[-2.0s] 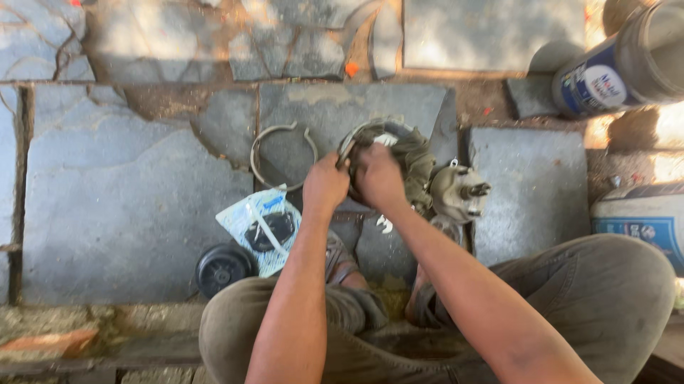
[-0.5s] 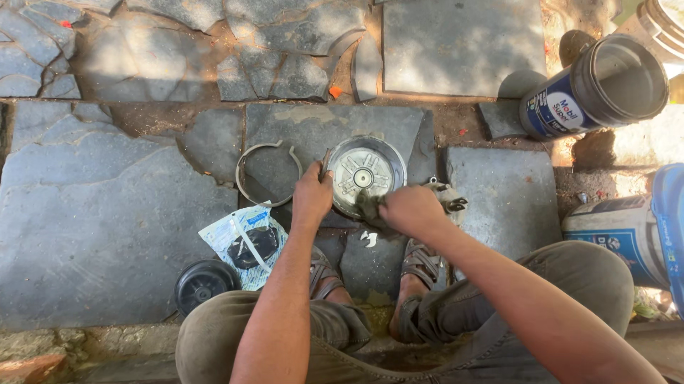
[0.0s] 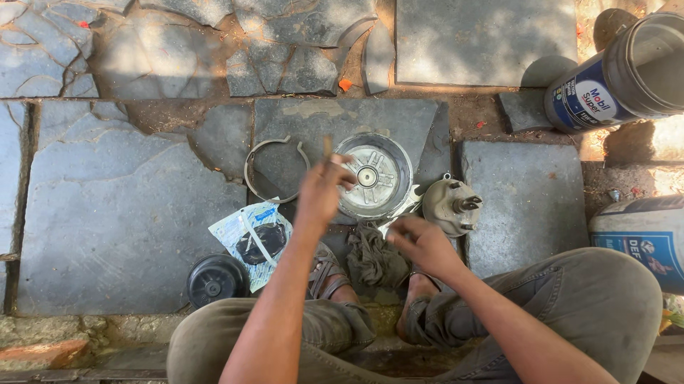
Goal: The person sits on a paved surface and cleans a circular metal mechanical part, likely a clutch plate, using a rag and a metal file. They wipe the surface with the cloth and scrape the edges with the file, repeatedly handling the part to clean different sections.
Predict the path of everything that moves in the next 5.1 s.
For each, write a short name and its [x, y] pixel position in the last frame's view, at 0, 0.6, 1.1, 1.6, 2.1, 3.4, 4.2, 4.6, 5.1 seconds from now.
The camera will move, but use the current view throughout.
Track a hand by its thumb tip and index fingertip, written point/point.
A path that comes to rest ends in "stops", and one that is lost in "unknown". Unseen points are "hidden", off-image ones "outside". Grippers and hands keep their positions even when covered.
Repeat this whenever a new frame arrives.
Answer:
dirty olive-grey rag: [375, 257] [375, 257] [379, 256] [444, 175] [446, 200] [383, 233] stops
flat dark metal file: [327, 158] [377, 177] [372, 184] [432, 224] [453, 250] [398, 203] [402, 199] [398, 186] [401, 193]
left hand: [338, 158]/[354, 167] [390, 174]/[404, 189] [363, 158]/[400, 172] [439, 207]/[436, 194] [459, 267]/[454, 209] [334, 165]/[328, 166] [333, 169]/[328, 171] stops
right hand: [392, 239]/[390, 227] [410, 240]/[409, 228] [391, 254]/[396, 239] [438, 213]/[435, 203] [435, 214]/[433, 221] [405, 196]/[382, 185] [396, 186]/[379, 179] [396, 184]/[380, 175] [401, 188]/[382, 178]

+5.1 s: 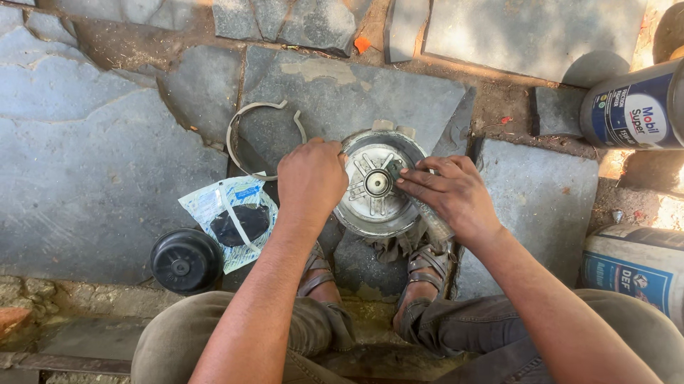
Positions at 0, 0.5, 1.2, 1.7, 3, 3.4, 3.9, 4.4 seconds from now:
flat dark metal file: [421, 205] [411, 209] [411, 203] [411, 206] [393, 201] [386, 220] [378, 237] [410, 173]
right hand: [422, 197]/[401, 180] [409, 199]/[389, 185] [407, 196]/[386, 187] [409, 192]/[382, 180] [398, 195]/[370, 181] [385, 199]/[364, 187] [389, 229]/[360, 211] [392, 181]/[387, 172]

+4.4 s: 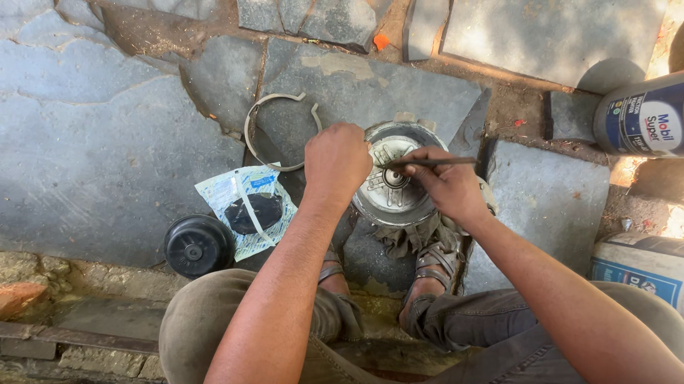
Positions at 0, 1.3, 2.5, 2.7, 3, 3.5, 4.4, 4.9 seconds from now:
round silver metal housing: [398, 174] [406, 169] [400, 168] [398, 167] [399, 166] [397, 165] [398, 155] [395, 161]
flat dark metal file: [427, 162] [502, 161] [464, 209] [467, 181] [490, 156] [461, 152] [490, 133] [485, 147]
left hand: [368, 147]/[357, 147] [379, 141]/[365, 134] [379, 134]/[367, 120] [378, 135]/[366, 121] [376, 132]/[365, 120] [377, 129]/[366, 115] [373, 127]/[366, 112] [371, 131]/[363, 117]
right hand: [410, 169]/[406, 161] [481, 178]/[477, 165] [461, 192]/[476, 204] [467, 193]/[474, 196] [479, 173]/[469, 179] [441, 168]/[445, 163] [462, 160]/[471, 171] [458, 167]/[457, 170]

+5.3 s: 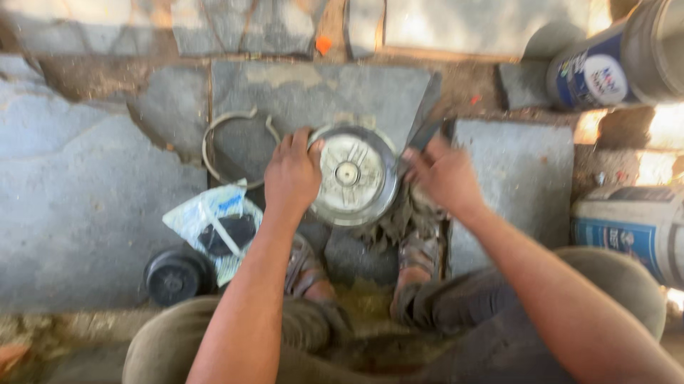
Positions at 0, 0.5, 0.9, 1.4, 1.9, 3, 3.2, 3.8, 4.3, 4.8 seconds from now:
flat dark metal file: [422, 139] [448, 148] [421, 133] [446, 153] [443, 151] [442, 154] [431, 177] [419, 125] [431, 149] [440, 160]
right hand: [398, 158]/[410, 165] [428, 166]/[432, 157] [402, 172]/[409, 164] [422, 176]/[418, 169] [412, 182]/[416, 176] [414, 179]/[419, 176] [410, 186]/[424, 189] [397, 167]/[406, 160] [407, 177]/[406, 174] [417, 179]/[417, 172]

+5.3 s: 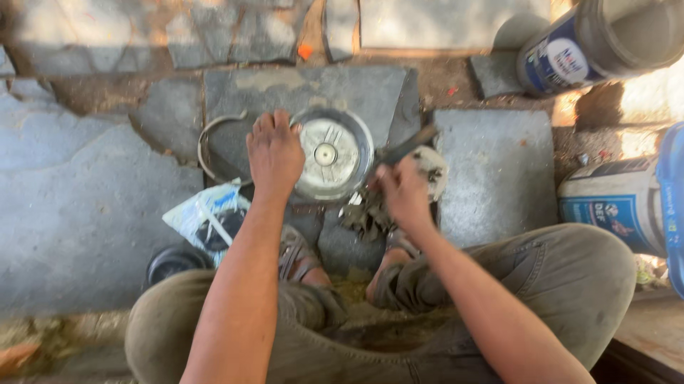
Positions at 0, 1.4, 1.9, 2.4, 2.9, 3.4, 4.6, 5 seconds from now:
flat dark metal file: [404, 150] [401, 149] [414, 142] [416, 137] [394, 145] [379, 112] [391, 134] [399, 145]
left hand: [300, 129]/[287, 120] [290, 139]/[278, 142] [293, 144]/[278, 110] [296, 139]/[280, 107] stops
right hand: [381, 170]/[388, 158] [377, 172]/[387, 175] [385, 161]/[390, 160] [387, 156]/[389, 157] [371, 167]/[380, 167] [362, 154]/[369, 146] [371, 165]/[376, 160] [377, 167]/[379, 164]

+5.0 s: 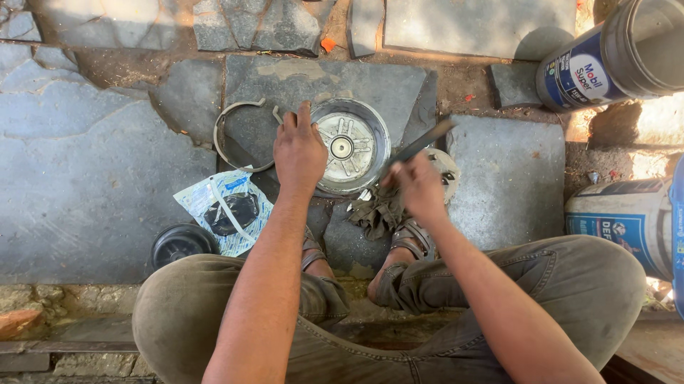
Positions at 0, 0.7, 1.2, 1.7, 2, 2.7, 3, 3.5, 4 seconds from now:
flat dark metal file: [418, 145] [406, 164] [405, 163] [403, 160] [430, 143] [382, 132] [402, 122] [434, 147] [432, 159]
right hand: [395, 165]/[396, 163] [393, 166]/[401, 168] [394, 169]/[395, 169] [392, 166]/[396, 158] [392, 165]/[398, 154] [375, 159]/[384, 156] [383, 157]/[390, 151] [398, 166]/[399, 163] [397, 172]/[398, 171]

